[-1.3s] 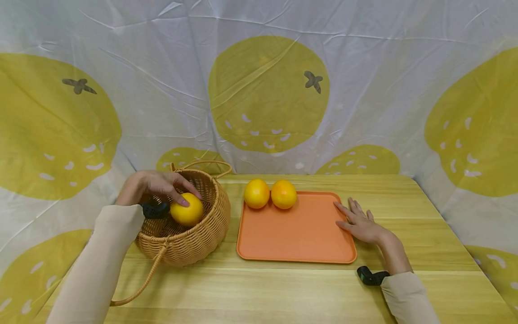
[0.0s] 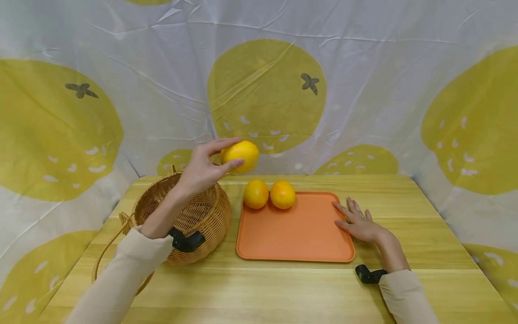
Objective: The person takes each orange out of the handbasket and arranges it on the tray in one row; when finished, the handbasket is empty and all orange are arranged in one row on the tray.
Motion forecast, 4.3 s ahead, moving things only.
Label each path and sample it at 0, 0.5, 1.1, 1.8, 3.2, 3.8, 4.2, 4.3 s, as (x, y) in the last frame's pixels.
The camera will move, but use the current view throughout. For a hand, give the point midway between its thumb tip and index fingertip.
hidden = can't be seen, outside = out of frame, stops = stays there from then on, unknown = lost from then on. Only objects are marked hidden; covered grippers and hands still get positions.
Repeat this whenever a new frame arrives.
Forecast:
orange: (241, 157) (305, 197) (319, 202) (313, 206) (308, 201) stops
left hand: (238, 152) (303, 189) (320, 198) (311, 202) (306, 199) (304, 196) stops

